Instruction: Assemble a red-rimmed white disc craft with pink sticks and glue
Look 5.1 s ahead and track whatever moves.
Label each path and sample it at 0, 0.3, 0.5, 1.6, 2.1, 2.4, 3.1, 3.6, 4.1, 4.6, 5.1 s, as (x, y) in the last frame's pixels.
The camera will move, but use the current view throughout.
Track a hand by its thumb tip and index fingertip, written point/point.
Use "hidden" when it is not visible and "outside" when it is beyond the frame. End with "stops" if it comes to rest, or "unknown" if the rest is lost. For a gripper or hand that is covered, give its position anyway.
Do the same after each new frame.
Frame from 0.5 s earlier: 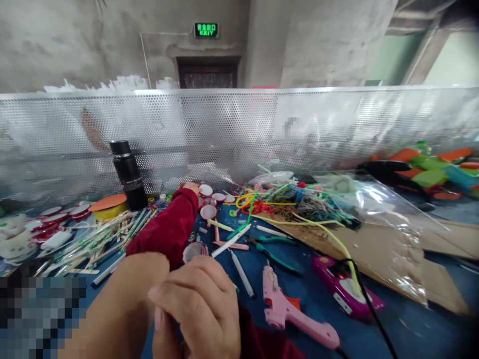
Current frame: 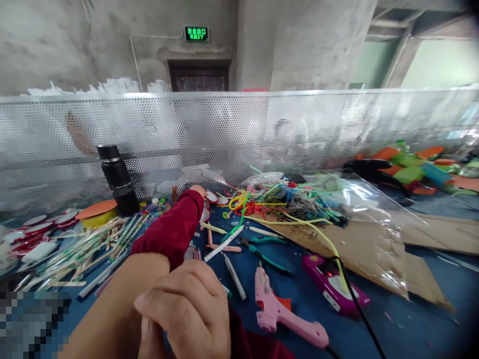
red-rimmed white disc: hidden hidden hidden hidden hidden (141, 226) (180, 264) (176, 237) (192, 230) (191, 238) (183, 259)
right hand: (138, 303)/(124, 308) (148, 302)/(131, 306) (153, 307)/(134, 306) (198, 289)/(189, 288) (215, 274)/(208, 271) (207, 268)/(205, 264) (192, 276)/(190, 254) (169, 234)/(174, 225) (204, 225)/(200, 217) (203, 230)/(196, 220) (182, 239)/(175, 242)

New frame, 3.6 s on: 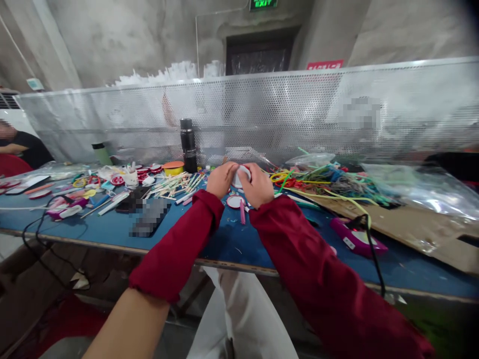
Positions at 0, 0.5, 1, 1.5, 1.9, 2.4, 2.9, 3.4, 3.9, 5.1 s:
red-rimmed white disc: (241, 177) (251, 176) (250, 180) (241, 194) (232, 198) (232, 201) (231, 197) (234, 191) (242, 183) (250, 179)
left hand: (238, 167)/(240, 171) (223, 188)/(220, 188) (223, 205)/(221, 205) (228, 187)/(223, 187) (232, 188)/(227, 188) stops
right hand: (240, 172)/(240, 169) (261, 173)/(257, 168) (259, 176)/(255, 169) (242, 182)/(236, 184) (232, 187)/(230, 185) (229, 192)/(230, 189) (229, 189)/(230, 188) (231, 184)/(234, 187) (241, 178)/(243, 181) (262, 177)/(261, 170)

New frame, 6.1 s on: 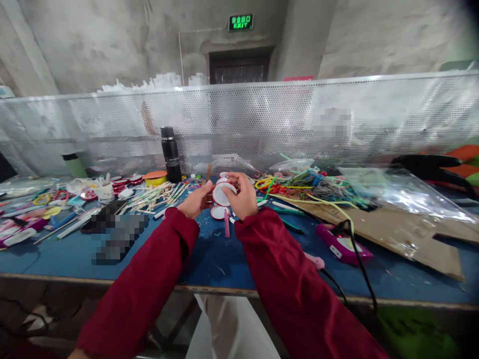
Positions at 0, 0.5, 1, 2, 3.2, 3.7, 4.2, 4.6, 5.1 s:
left hand: (212, 180)/(222, 189) (205, 175)/(220, 177) (202, 174)/(218, 180) (216, 185)/(216, 180) (202, 218)/(204, 216) (207, 217)/(206, 216) (198, 222)/(198, 218) (198, 220)/(198, 219) (198, 227)/(199, 222)
right hand: (224, 188)/(227, 175) (225, 186)/(227, 184) (225, 188)/(227, 185) (231, 185)/(233, 182) (233, 183)/(234, 181) (229, 187)/(231, 182) (225, 190)/(226, 185) stops

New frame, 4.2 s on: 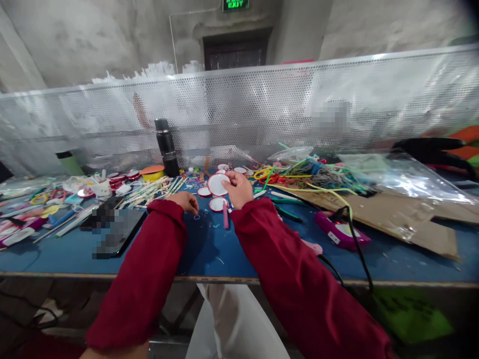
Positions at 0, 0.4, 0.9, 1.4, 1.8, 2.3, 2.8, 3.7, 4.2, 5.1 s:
red-rimmed white disc: (219, 184) (217, 186) (218, 185) (208, 195) (207, 196) (208, 197) (207, 202) (210, 191) hidden hidden
left hand: (197, 214)/(197, 211) (197, 213)/(196, 211) (197, 219)/(198, 214) (206, 184)/(203, 182) (210, 185)/(205, 178) (210, 189)/(207, 181) (206, 181)/(205, 181) (201, 167)/(198, 182) (219, 185)/(211, 193) (218, 188)/(217, 190)
right hand: (222, 181)/(224, 176) (222, 182)/(223, 179) (222, 182)/(223, 178) (210, 190)/(213, 188) (206, 192)/(209, 182) (206, 193)/(211, 188) (203, 194)/(209, 192) (211, 185)/(215, 187) unknown

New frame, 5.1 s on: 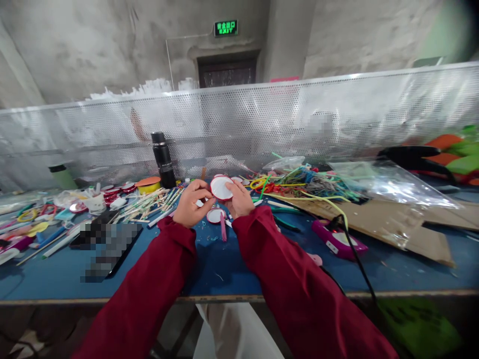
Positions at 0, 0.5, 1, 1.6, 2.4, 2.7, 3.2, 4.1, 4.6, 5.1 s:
red-rimmed white disc: hidden (211, 202) (209, 209) (210, 205) (207, 205) (206, 204) (207, 206) (210, 203) (215, 197) (218, 195)
left hand: (215, 200)/(214, 202) (203, 197)/(213, 197) (201, 192)/(212, 191) (202, 200)/(206, 202) (207, 193)/(208, 191) (206, 191)/(206, 191) (207, 192)/(207, 193) (186, 188)/(188, 191) (174, 192)/(177, 190) (181, 196)/(182, 195)

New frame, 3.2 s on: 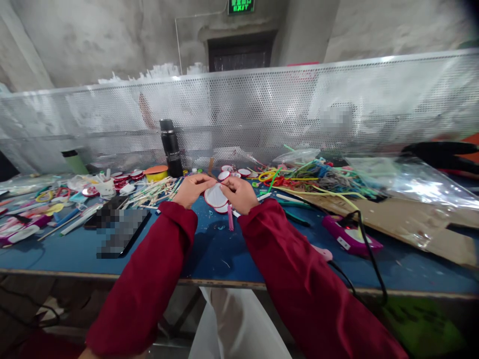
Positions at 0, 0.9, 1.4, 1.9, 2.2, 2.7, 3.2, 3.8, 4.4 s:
red-rimmed white disc: (216, 195) (219, 193) (223, 187) (227, 185) (230, 186) (230, 189) (221, 191) (214, 201) (215, 201)
left hand: (216, 181)/(216, 182) (194, 177)/(196, 180) (182, 180)/(185, 179) (189, 185)/(190, 185) (197, 182)/(198, 182) (209, 186)/(205, 187) (205, 178)/(203, 179) (217, 187)/(214, 186) (215, 192)/(213, 186)
right hand: (221, 186)/(221, 189) (225, 185)/(224, 187) (231, 182)/(229, 182) (236, 180)/(233, 180) (238, 181)/(235, 181) (240, 184)/(237, 184) (228, 189)/(226, 189) (214, 197)/(214, 187) (214, 196)/(216, 191)

